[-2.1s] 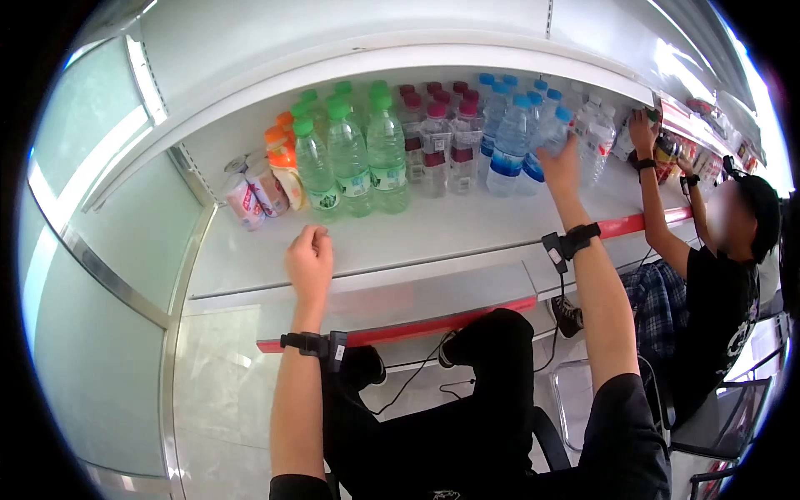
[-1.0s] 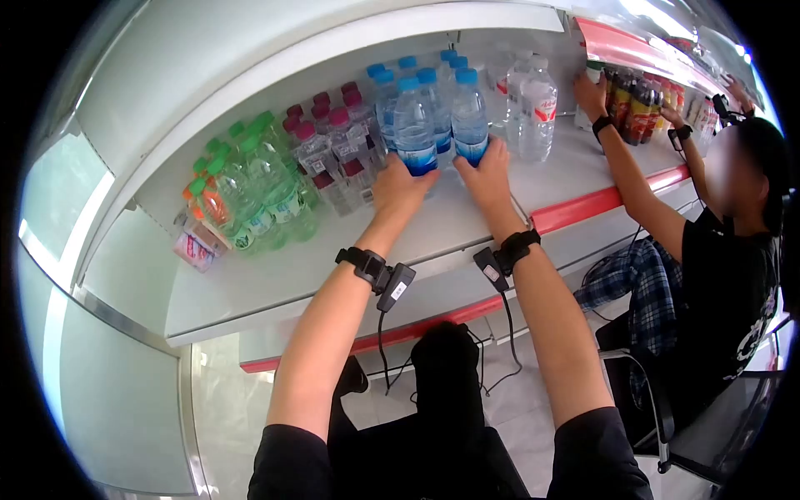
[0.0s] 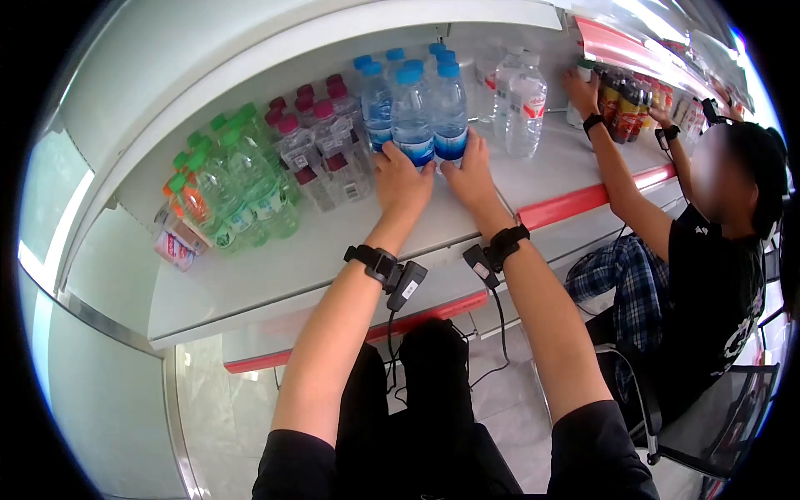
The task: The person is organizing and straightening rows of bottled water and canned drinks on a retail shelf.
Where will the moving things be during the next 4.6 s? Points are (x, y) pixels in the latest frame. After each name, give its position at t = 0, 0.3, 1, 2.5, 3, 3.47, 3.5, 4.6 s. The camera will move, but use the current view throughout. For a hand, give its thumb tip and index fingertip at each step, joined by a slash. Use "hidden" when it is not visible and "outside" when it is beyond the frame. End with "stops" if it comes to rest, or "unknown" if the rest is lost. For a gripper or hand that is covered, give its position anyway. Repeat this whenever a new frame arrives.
maroon-capped water bottle: (305, 164) (305, 164) (305, 164) (304, 196) (331, 172) (319, 163) (318, 164) (308, 157)
left hand: (431, 163)/(389, 143) (421, 167)/(379, 150) (229, 263)/(237, 269) (229, 255)/(241, 265) (317, 216)/(295, 208) (322, 208)/(295, 195) (320, 208)/(294, 196) (325, 218)/(299, 189)
right hand: (445, 160)/(467, 121) (447, 157)/(468, 121) (466, 147)/(490, 116) (274, 158)/(292, 136) (300, 138)/(319, 114) (342, 183)/(368, 140) (343, 184)/(367, 142) (337, 190)/(360, 160)

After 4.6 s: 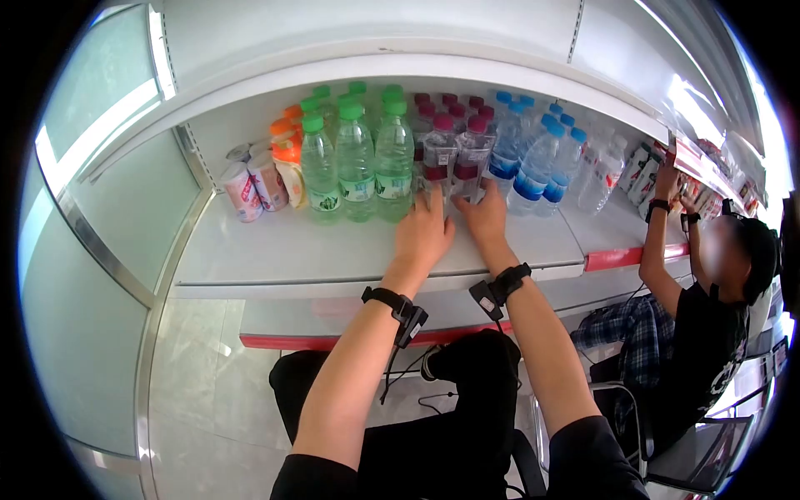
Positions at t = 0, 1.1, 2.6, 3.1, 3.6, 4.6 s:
maroon-capped water bottle: (438, 157) (443, 159) (444, 160) (458, 162) stops
maroon-capped water bottle: (469, 160) (472, 160) (473, 161) (490, 165) (492, 161) (503, 149)
maroon-capped water bottle: (421, 135) (421, 135) (421, 135) (421, 135) (421, 135) (425, 151)
left hand: (447, 216)/(433, 182) (449, 221)/(441, 173) (447, 215)/(438, 174) (455, 223)/(452, 179) (462, 226)/(455, 184) (423, 120)/(430, 97)
right hand: (457, 196)/(479, 178) (465, 190)/(479, 179) (459, 194)/(479, 177) (472, 190)/(502, 169) (481, 187)/(504, 172) (454, 191)/(459, 183)

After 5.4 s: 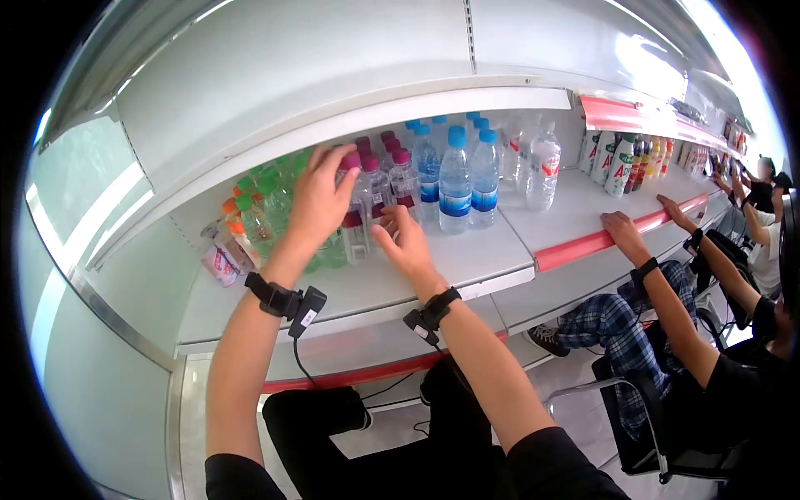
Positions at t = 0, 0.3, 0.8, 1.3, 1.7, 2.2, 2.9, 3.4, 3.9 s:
maroon-capped water bottle: (354, 209) (381, 214) (420, 206) (411, 206) (410, 204) (414, 204) stops
maroon-capped water bottle: (340, 158) (340, 158) (345, 186) (342, 184) (343, 184) (343, 197) (384, 218) (381, 213) (385, 224)
left hand: (353, 165)/(350, 144) (379, 180)/(374, 159) (337, 137)/(325, 121) (335, 153)/(337, 135) (337, 153)/(340, 147) (334, 147)/(327, 132) (389, 243)/(354, 204) (389, 245)/(360, 206) (341, 271)/(325, 249)
right hand: (370, 227)/(383, 211) (368, 242)/(392, 202) (412, 228)/(438, 205) (405, 229)/(431, 201) (406, 230)/(429, 199) (406, 230)/(430, 200) (412, 225)/(430, 200) (414, 237)/(427, 198) (410, 233)/(430, 198)

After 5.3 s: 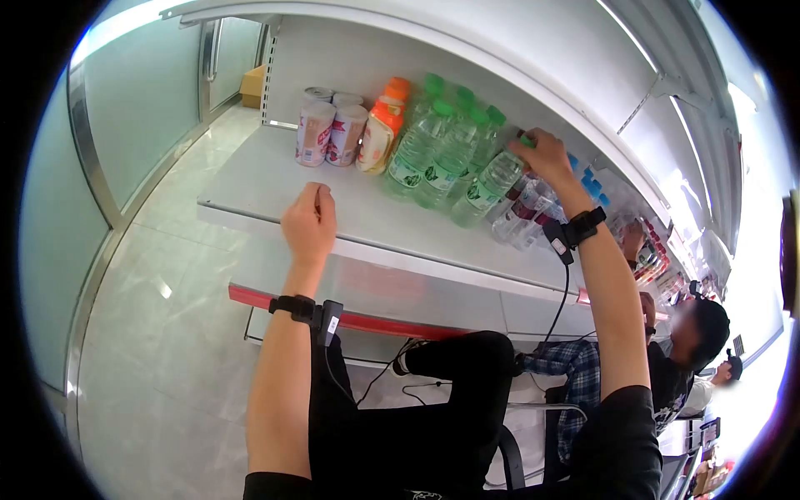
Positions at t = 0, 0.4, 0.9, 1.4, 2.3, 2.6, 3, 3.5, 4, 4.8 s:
green water bottle: (481, 147) (481, 147) (480, 148) (482, 150) (487, 149) (491, 148) (491, 167) stops
right hand: (509, 141)/(524, 137) (511, 106)/(517, 112) (488, 98)/(496, 111) (502, 109)/(507, 120) (499, 115)/(513, 126) (511, 127)/(525, 139) (520, 111)/(529, 108) (526, 148)/(534, 148) (520, 134)/(533, 129) (474, 115)/(478, 102)

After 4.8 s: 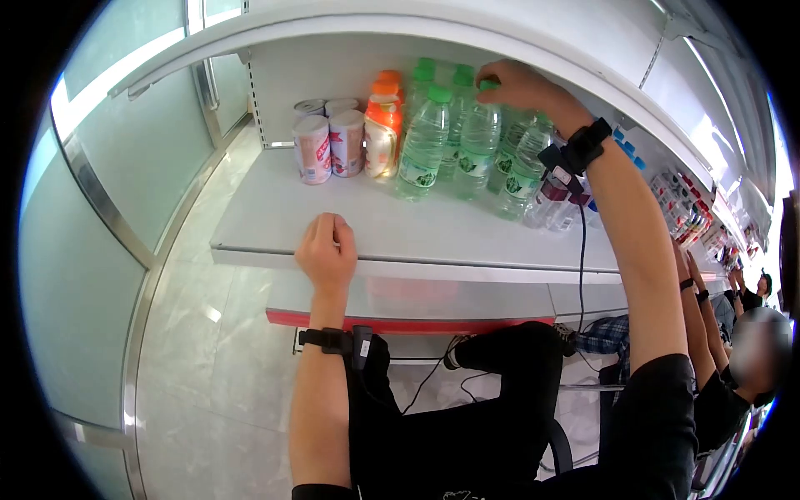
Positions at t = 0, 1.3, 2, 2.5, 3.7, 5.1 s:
green water bottle: (478, 142) (490, 126) hidden hidden hidden hidden
green water bottle: (456, 115) (456, 115) (469, 135) (479, 131) stops
green water bottle: (418, 97) (418, 97) (418, 97) (418, 97) (418, 97) (553, 195)
left hand: (337, 215)/(339, 223) (339, 220)/(341, 228) (339, 217)/(340, 225) (338, 217)/(339, 222) (339, 216)/(338, 226) (405, 213)/(394, 198)
right hand: (478, 94)/(480, 78) (489, 102)/(486, 74) (463, 97)/(472, 76) (453, 74)/(462, 61) (440, 88)/(449, 60) (540, 186)/(584, 161)

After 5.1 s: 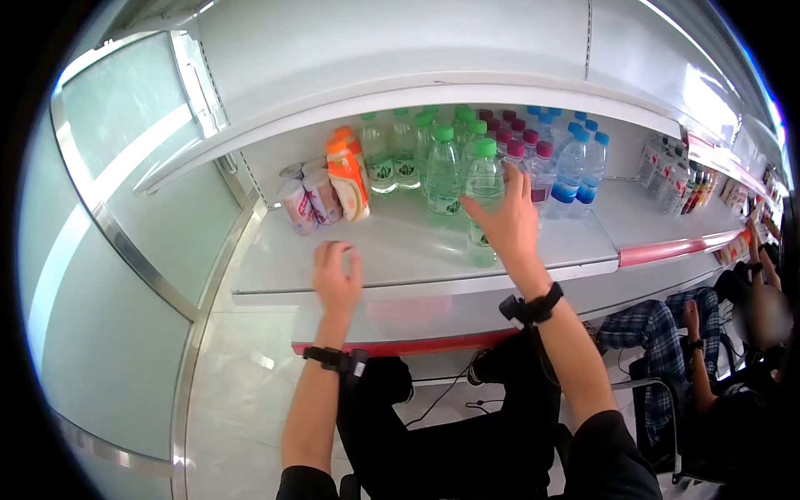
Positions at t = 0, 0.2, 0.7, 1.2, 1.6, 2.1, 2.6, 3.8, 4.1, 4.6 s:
green water bottle: (378, 156) (378, 156) (378, 156) (378, 156) (378, 156) (377, 161) (400, 174) (441, 192) stops
left hand: (360, 248)/(350, 238) (437, 211)/(399, 181) (451, 190)/(432, 172) (458, 203)/(425, 170) (419, 172)/(405, 165) (375, 119)/(365, 106) (403, 121)/(393, 108) (409, 178)/(413, 168) (419, 153)/(431, 156) (419, 164)/(428, 163)
right hand: (469, 196)/(508, 157) (469, 229)/(508, 196) (468, 232)/(503, 205) stops

